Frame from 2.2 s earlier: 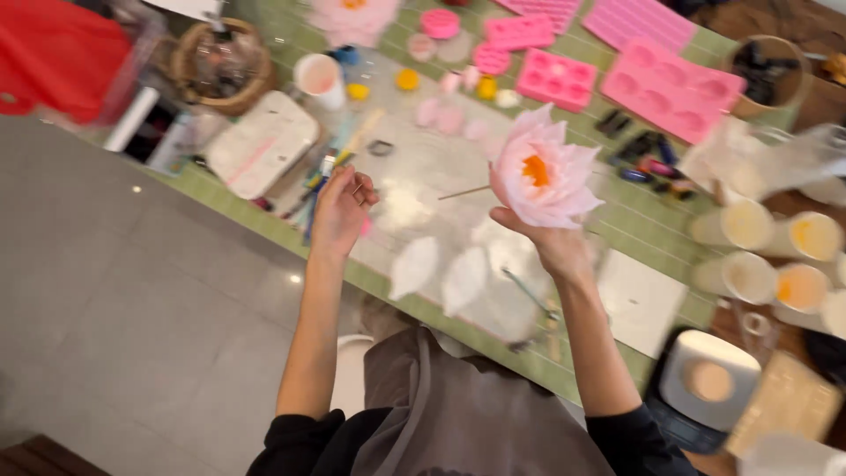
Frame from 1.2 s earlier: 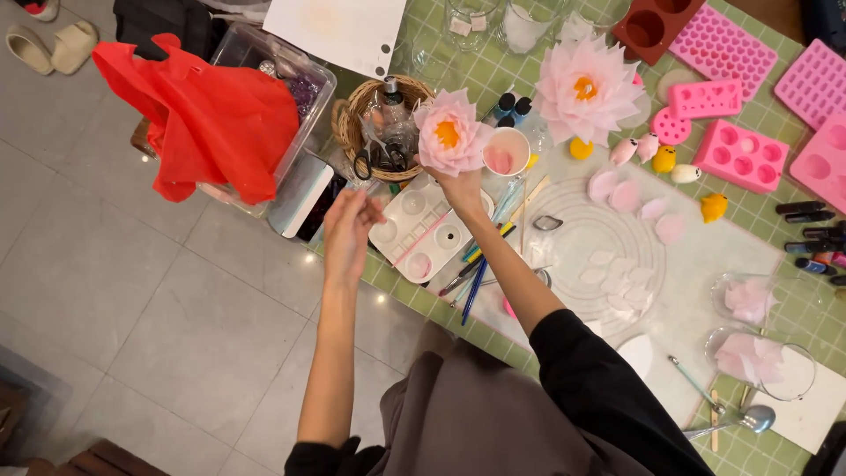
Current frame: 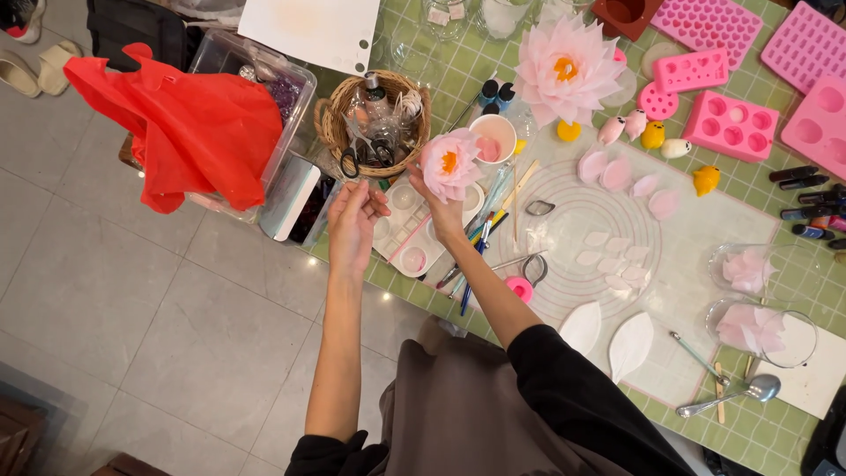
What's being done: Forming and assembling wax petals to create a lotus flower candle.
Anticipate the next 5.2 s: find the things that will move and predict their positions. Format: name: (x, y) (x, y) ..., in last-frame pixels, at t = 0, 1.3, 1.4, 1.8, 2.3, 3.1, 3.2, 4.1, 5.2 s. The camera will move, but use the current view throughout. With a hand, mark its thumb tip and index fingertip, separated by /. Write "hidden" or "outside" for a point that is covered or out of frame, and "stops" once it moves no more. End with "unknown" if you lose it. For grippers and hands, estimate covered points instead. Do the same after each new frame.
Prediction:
pink wax lotus flower: (449, 164) hidden hidden hidden hidden (492, 161) stops
left hand: (360, 184)/(364, 195) outside outside outside outside outside outside outside outside
right hand: (414, 180)/(426, 154) outside outside outside outside outside outside outside outside

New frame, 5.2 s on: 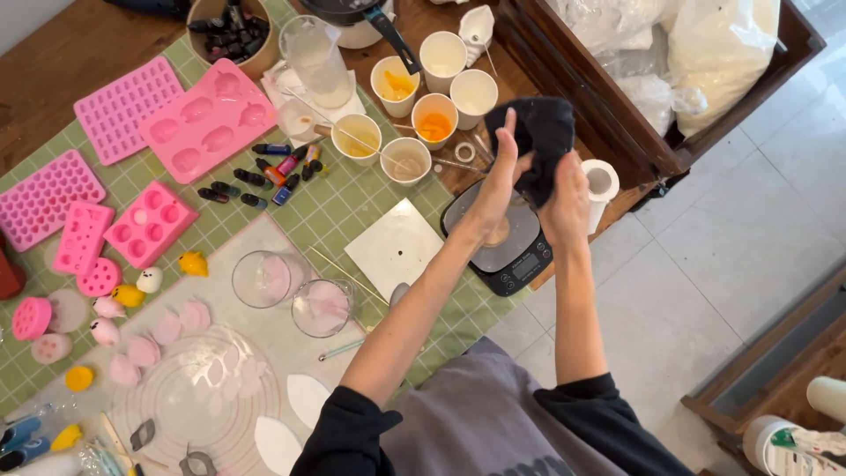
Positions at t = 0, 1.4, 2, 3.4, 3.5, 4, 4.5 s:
black cloth: (535, 140) (505, 157) (518, 150) (509, 99) (509, 99) (509, 99) hidden
left hand: (498, 134)/(510, 110) (520, 200)/(517, 191) (518, 186)/(508, 194) (251, 256)/(313, 223) (235, 292)/(284, 259) (251, 435)/(280, 414) outside/(255, 475)
right hand: (574, 152)/(540, 145) (524, 153)/(522, 143) (531, 150)/(532, 141) (416, 189)/(383, 184) (392, 223)/(353, 223) (359, 329)/(351, 308) (458, 277)/(465, 264)

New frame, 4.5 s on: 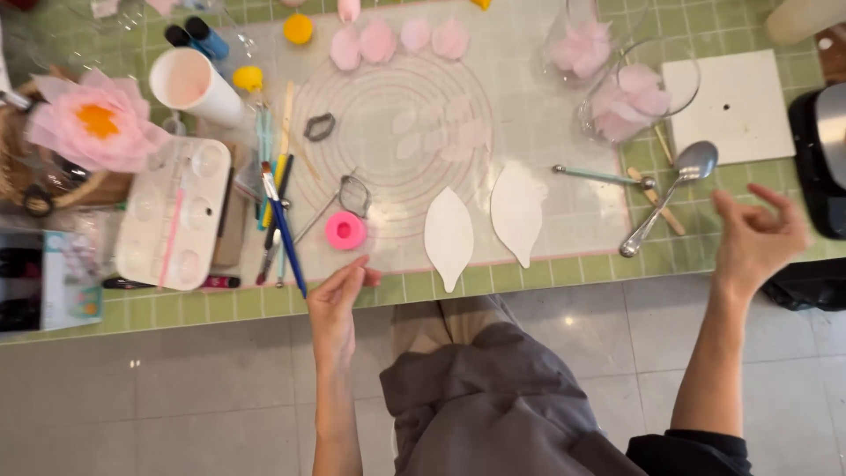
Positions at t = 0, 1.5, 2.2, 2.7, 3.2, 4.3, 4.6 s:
small pale pink wax petal: hidden hidden hidden (396, 103) (453, 151) (488, 205) (486, 199)
left hand: (360, 272)/(364, 257) (393, 85)/(398, 78) (390, 100)/(399, 92) (392, 101)/(392, 96) (459, 162)/(457, 138) (496, 212)/(489, 196) (492, 209)/(486, 196)
right hand: (723, 197)/(744, 186) (530, 172)/(525, 167) (529, 172)/(522, 171) (539, 175)/(525, 172) (548, 180)/(533, 175) (502, 264)/(499, 252) (502, 264)/(499, 251)

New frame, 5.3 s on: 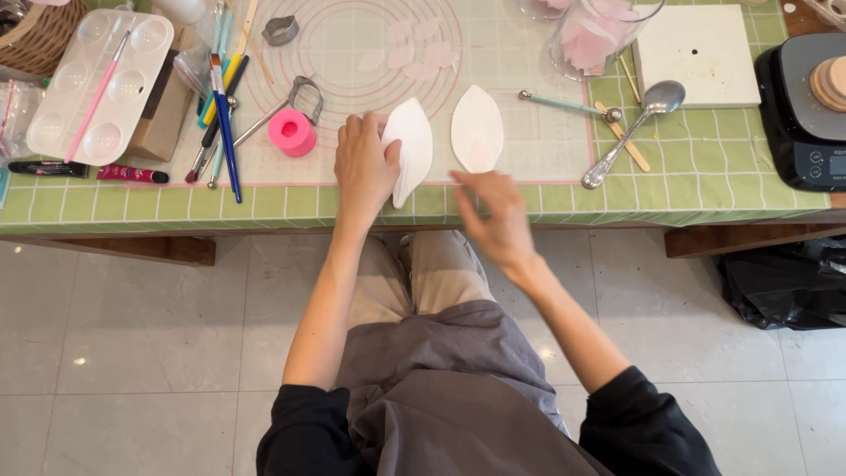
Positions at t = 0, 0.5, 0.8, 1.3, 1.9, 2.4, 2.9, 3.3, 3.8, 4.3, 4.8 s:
white silicone petal veiner half: (408, 148) (485, 106) (479, 123) (475, 137) (473, 126) (467, 120) (469, 119) (471, 117) (469, 112) (478, 115) (475, 129)
white silicone petal veiner half: (477, 131) (477, 131) (477, 131) hidden hidden hidden hidden hidden hidden (482, 136) (480, 153)
left hand: (395, 146)/(382, 126) (457, 104)/(453, 86) (462, 120)/(450, 93) (459, 138)/(451, 118) (477, 181)/(474, 174) (471, 184)/(474, 180) (477, 180)/(474, 163) (481, 165)/(478, 156) (477, 160)/(476, 151) (468, 143)/(471, 139) (460, 138)/(467, 138)
right hand: (461, 194)/(455, 174) (518, 106)/(499, 97) (503, 116)/(492, 107) (497, 132)/(497, 120) (494, 135)/(506, 113) (500, 172)/(484, 156) (486, 174)/(483, 162) (487, 172)/(487, 157) (490, 162)/(485, 146) (490, 144)/(496, 137) (500, 145)/(488, 134)

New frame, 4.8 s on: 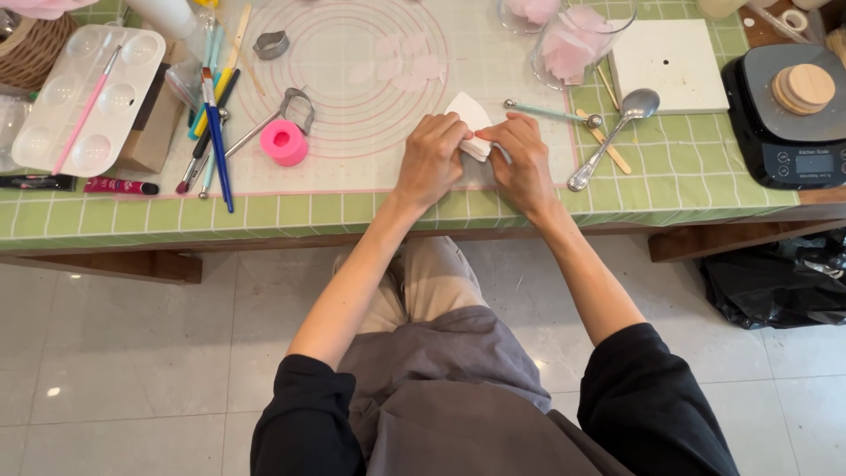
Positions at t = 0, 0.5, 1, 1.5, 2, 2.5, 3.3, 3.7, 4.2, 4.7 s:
white silicone petal veiner half: (472, 128) (457, 149) (459, 142) (459, 146) (460, 138) (460, 142) (462, 137) (461, 143) (382, 90) (373, 155)
white silicone petal veiner half: (476, 152) (456, 175) (458, 163) (459, 173) (457, 159) (457, 171) hidden hidden (456, 158) (464, 150)
left hand: (454, 140)/(461, 140) (443, 178)/(455, 151) (443, 163)/(446, 139) (448, 167)/(457, 157) (452, 162)/(452, 150) (472, 186)/(466, 141) (465, 161)/(451, 157) (465, 200)/(458, 171) (336, 80)/(348, 82) (454, 188)/(455, 165)
right hand: (492, 146)/(481, 135) (483, 174)/(469, 159) (483, 165)/(471, 150) (487, 170)/(469, 151) (474, 161)/(469, 151) (483, 165)/(470, 152) (488, 159)/(459, 173) (493, 159)/(473, 182) (464, 200)/(456, 167) (465, 197)/(466, 166)

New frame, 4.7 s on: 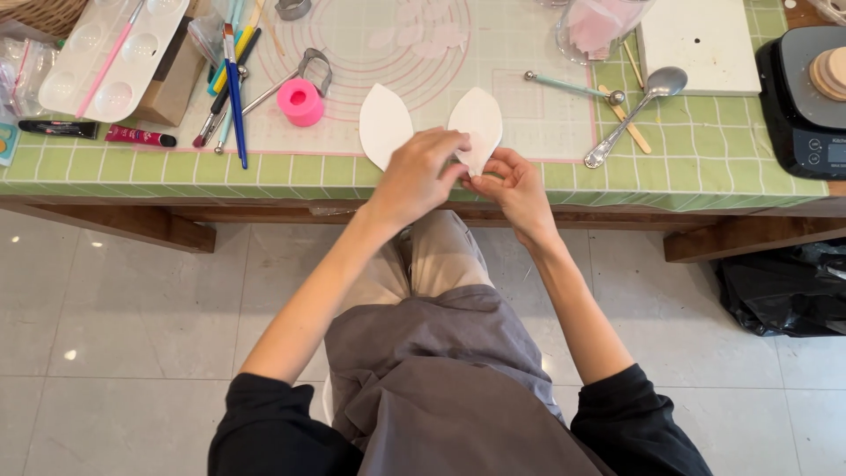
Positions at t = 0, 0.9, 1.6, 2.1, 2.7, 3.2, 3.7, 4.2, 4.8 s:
small pale pink wax petal: (472, 144) (477, 144) (468, 139) (469, 129) (585, 208) (604, 219) (583, 209) (564, 205) (560, 211)
teal ball-tipped modelling tool: (572, 87) (572, 87) (572, 87) (572, 87) (572, 87) (571, 90) (547, 205) (524, 195) (518, 209)
left hand: (464, 167)/(466, 144) (471, 158)/(471, 155) (476, 152)/(469, 133) (472, 121)/(460, 116) (595, 218)/(584, 195) (564, 87)/(564, 80) (551, 215)/(537, 202) (522, 202)/(504, 206) (518, 215)/(499, 221)
right hand: (476, 179)/(479, 149) (477, 173)/(504, 154) (481, 192)/(503, 172) (492, 193)/(506, 174) (661, 158)/(583, 105) (677, 173)/(597, 127) (665, 161)/(577, 103) (647, 160)/(550, 105) (650, 166)/(555, 106)

